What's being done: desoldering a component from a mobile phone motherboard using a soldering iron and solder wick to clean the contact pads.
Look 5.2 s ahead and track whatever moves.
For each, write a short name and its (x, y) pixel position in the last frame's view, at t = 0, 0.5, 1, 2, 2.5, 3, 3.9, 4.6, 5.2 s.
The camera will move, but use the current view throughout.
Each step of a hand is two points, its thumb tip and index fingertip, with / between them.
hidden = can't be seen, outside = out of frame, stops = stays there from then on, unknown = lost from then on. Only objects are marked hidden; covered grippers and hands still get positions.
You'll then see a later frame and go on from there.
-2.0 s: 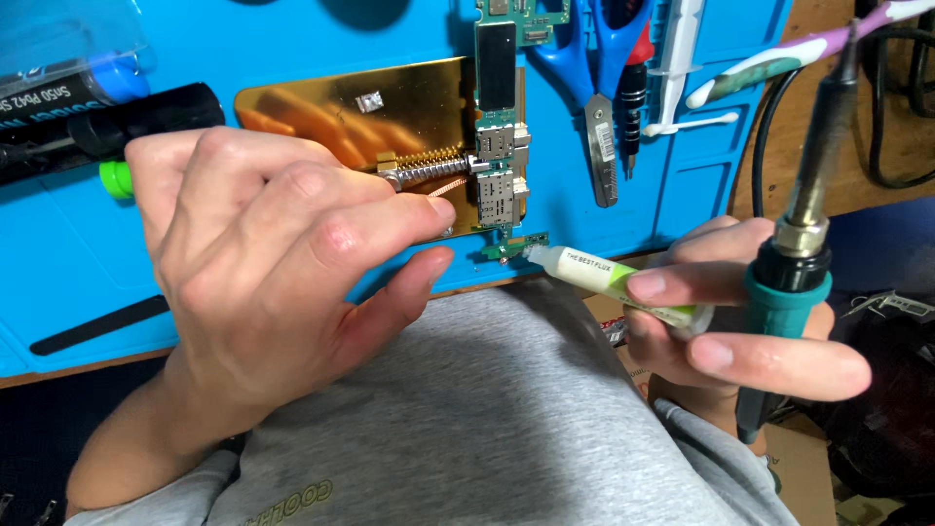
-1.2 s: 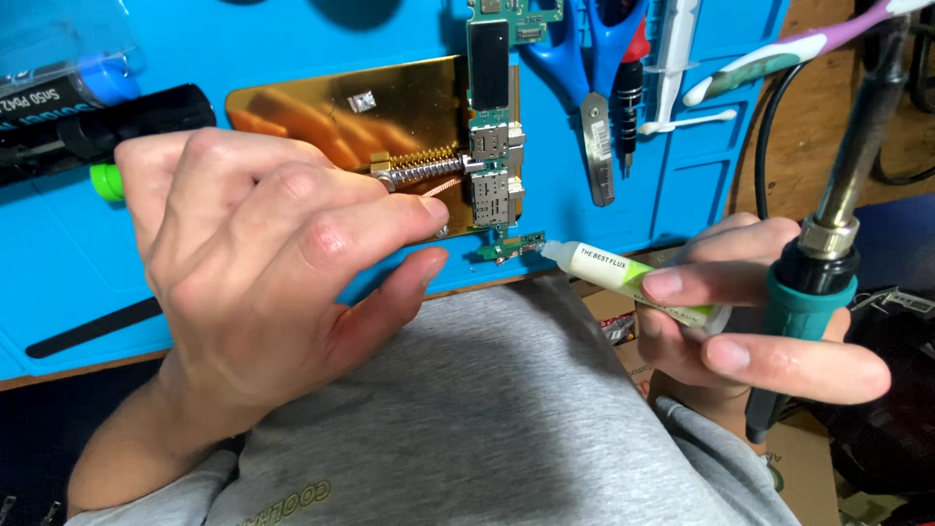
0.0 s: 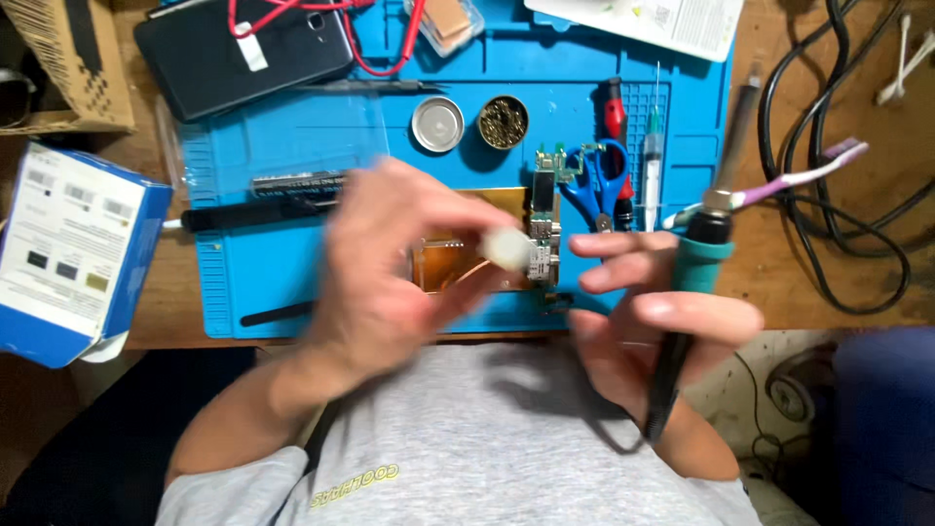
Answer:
flux syringe with green and white label: (507, 248) (310, 130) (309, 134) (302, 101) stops
soldering iron with teal grip: (700, 263) (801, 277) (811, 259) (683, 135) (715, 144) (804, 295) (796, 248) (781, 240) (719, 240)
blue-handled scissors: (600, 207) (600, 207) (600, 207) (600, 207) (600, 207) (600, 207) (664, 311) (659, 290) (628, 273)
copper solder wick strip: (467, 273) (467, 273) (467, 273) (478, 252) (484, 241) (472, 244) hidden (479, 236) (475, 241)
left hand: (520, 275)/(507, 232) (306, 116)/(305, 110) (311, 139)/(294, 117) (467, 265)/(465, 269) (481, 254)/(478, 218) (633, 259)/(634, 258) (721, 324)/(730, 291) (490, 255)/(454, 239) (469, 237)/(455, 239)
right hand: (589, 313)/(661, 309) (809, 380)/(804, 282) (733, 283)/(783, 285) (591, 192)/(639, 176) (628, 202)/(671, 186) (745, 367)/(735, 314) (745, 329)/(770, 292) (662, 327)/(760, 288) (625, 321)/(700, 281)

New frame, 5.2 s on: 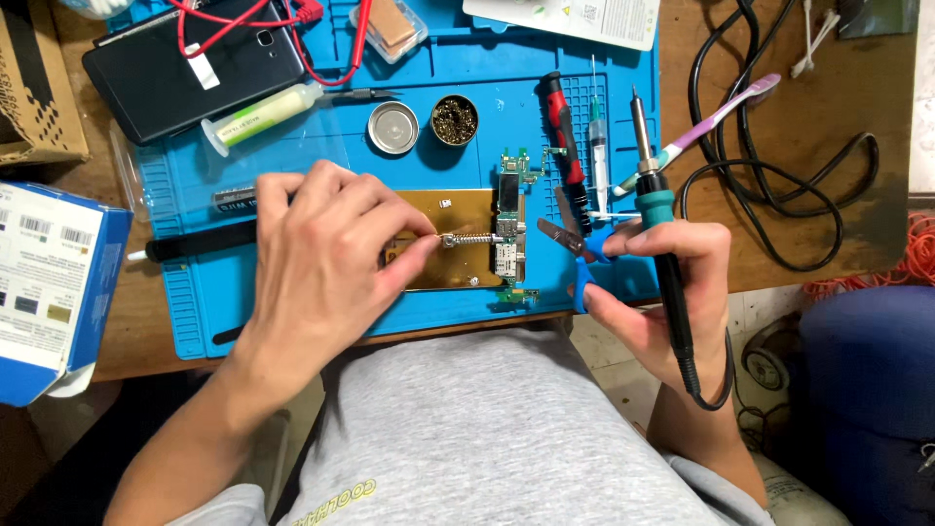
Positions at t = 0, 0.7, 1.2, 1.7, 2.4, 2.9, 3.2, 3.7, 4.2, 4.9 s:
soldering iron with teal grip: (656, 209) (591, 227) (580, 232) (679, 203) (685, 194) (713, 204) (685, 270) (673, 274) (665, 298) (659, 280)
blue-handled scissors: (587, 254) (526, 275) (521, 281) (597, 223) (593, 207) (583, 197) stops
copper solder wick strip: (440, 237) (457, 256) (451, 260) (467, 248) (428, 240) (471, 279) (498, 304) (529, 289) (518, 284) (476, 252)
left hand: (432, 231)/(418, 233) (448, 258)/(448, 258) (453, 260)/(446, 258) (472, 290)/(451, 253) (381, 276)/(382, 267) (447, 259)/(450, 242) (492, 280)/(491, 275) (522, 260)/(524, 271) (501, 256)/(504, 281) (491, 300)/(479, 260)
right hand: (584, 294)/(645, 247) (544, 305)/(578, 263) (535, 301)/(569, 267) (619, 248)/(666, 235) (656, 215)/(663, 207) (692, 261)/(700, 218) (743, 306)/(700, 263) (737, 290)/(696, 269) (725, 309)/(664, 311) (714, 284)/(683, 269)

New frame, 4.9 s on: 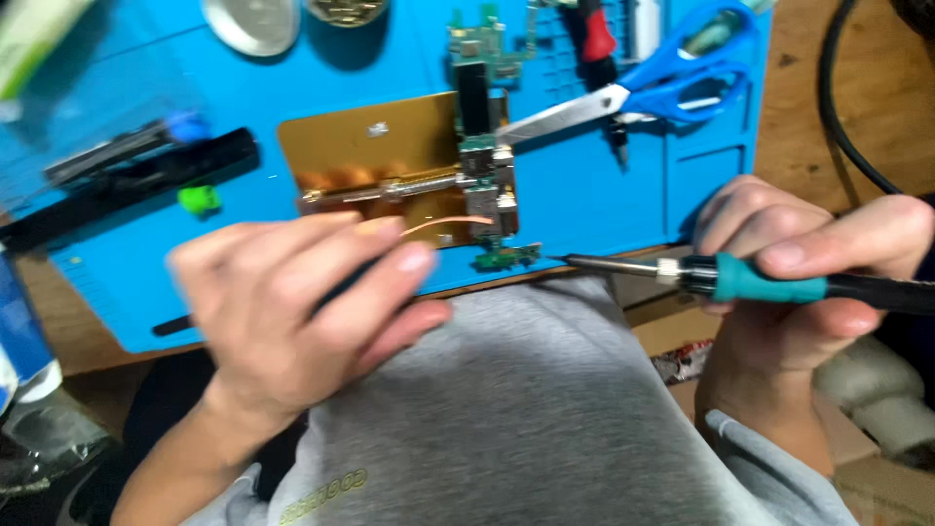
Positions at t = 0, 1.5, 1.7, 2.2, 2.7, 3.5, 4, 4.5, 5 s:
soldering iron with teal grip: (739, 279) (766, 265) (768, 265) (735, 306) (739, 277) (741, 280) (740, 275) (704, 303) (684, 290)
copper solder wick strip: (431, 224) (472, 268) (478, 266) (517, 282) (433, 259) (501, 263) (499, 271) (502, 277) (496, 270)
left hand: (451, 311)/(422, 257) (461, 301)/(440, 292) (472, 296)/(468, 281) (508, 282)/(494, 289) (425, 276)/(406, 270) (462, 310)/(485, 264) (475, 274)/(476, 263) (467, 276)/(475, 287) (476, 271)/(470, 282)
right hand: (858, 325)/(794, 252) (893, 313)/(823, 243) (896, 316)/(825, 244) (859, 360)/(784, 287) (848, 323)/(789, 253) (883, 326)/(790, 256) (871, 321)/(793, 252) (791, 351)/(743, 283) (746, 311)/(724, 275)

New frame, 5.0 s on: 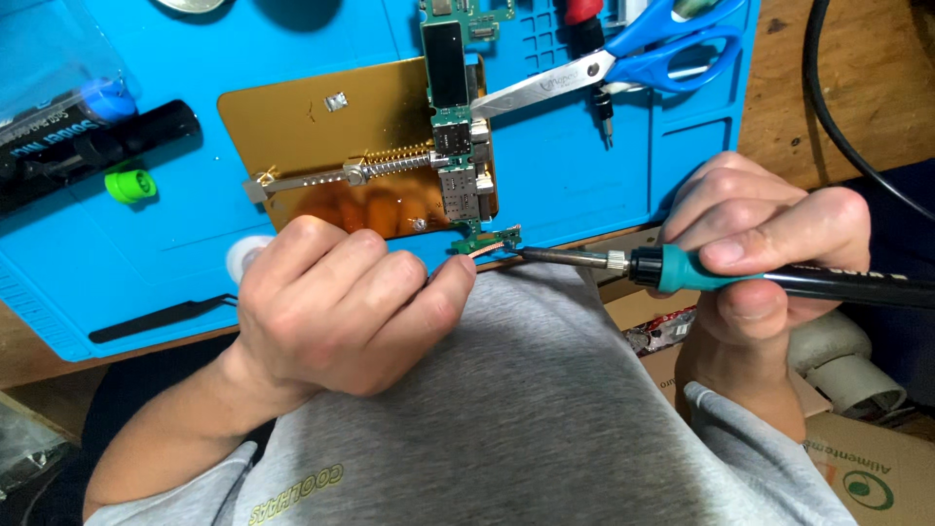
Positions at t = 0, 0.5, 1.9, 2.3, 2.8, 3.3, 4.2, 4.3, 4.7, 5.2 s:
soldering iron with teal grip: (681, 269) (671, 267) (662, 267) (663, 267) (665, 269) (663, 269) stops
left hand: (459, 256)/(452, 267) (459, 254)/(455, 267) (456, 253)/(461, 265) (456, 253)/(461, 263) (456, 253)/(461, 263) (448, 255)/(458, 267) (438, 248)/(456, 259) (435, 251)/(456, 259) (442, 251)/(454, 268) (445, 250)/(457, 267)
right hand: (748, 290)/(722, 252) (737, 288)/(703, 250) (725, 299)/(699, 255) (726, 292)/(715, 253) (727, 293)/(713, 257) (726, 294)/(708, 260) (729, 299)/(719, 255) (723, 304)/(718, 251) (726, 303)/(704, 257) (725, 305)/(694, 259)

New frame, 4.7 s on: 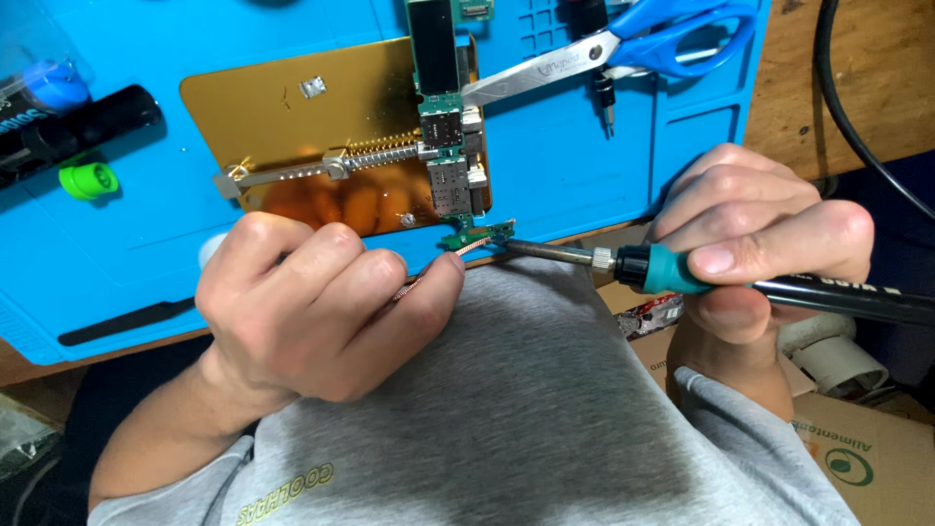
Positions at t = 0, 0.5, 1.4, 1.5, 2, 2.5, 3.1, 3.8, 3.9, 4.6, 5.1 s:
left hand: (434, 250)/(447, 266) (438, 248)/(451, 265) (426, 245)/(445, 266) (424, 241)/(445, 266) (420, 242)/(447, 264) (429, 239)/(442, 268) (445, 253)/(441, 278) (453, 255)/(415, 291) (452, 247)/(416, 291) (423, 246)/(448, 264) (428, 249)/(443, 266)
right hand: (740, 307)/(715, 256) (739, 310)/(704, 257) (738, 309)/(715, 257) (737, 306)/(698, 263) (738, 301)/(717, 265) (741, 311)/(699, 267) (742, 312)/(695, 269) (737, 310)/(704, 260) (731, 308)/(699, 266) (727, 308)/(690, 271) (719, 312)/(696, 265)

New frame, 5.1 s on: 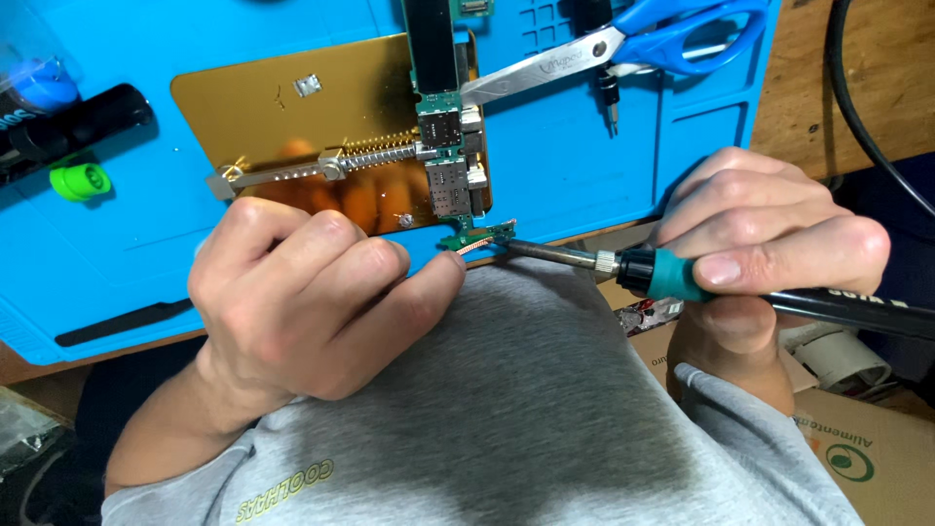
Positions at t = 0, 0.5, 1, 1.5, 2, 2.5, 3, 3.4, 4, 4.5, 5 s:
soldering iron with teal grip: (671, 275) (671, 277) (665, 279) (692, 284) (697, 275) (703, 276) (701, 276) (698, 276) (701, 280) (681, 279) (674, 279)
copper solder wick strip: (465, 250) (463, 252) (461, 254) (437, 265) (455, 264) (475, 262) (471, 255) (479, 266) (486, 262) (483, 254) (481, 251)
left hand: (429, 250)/(445, 267) (451, 247)/(403, 280) (446, 249)/(419, 276) (449, 256)/(409, 287) (401, 298)/(451, 313) (434, 245)/(470, 272) (417, 224)/(455, 259) (455, 256)/(470, 281) (456, 260)/(475, 271) (468, 247)/(465, 271) (488, 275)/(473, 260)
right hand: (728, 316)/(704, 267) (738, 323)/(695, 275) (726, 330)/(728, 271) (773, 314)/(765, 269) (796, 312)/(763, 263) (796, 312)/(765, 265) (792, 313)/(762, 261) (786, 314)/(753, 263) (791, 311)/(766, 268) (757, 312)/(741, 269) (737, 313)/(710, 287)

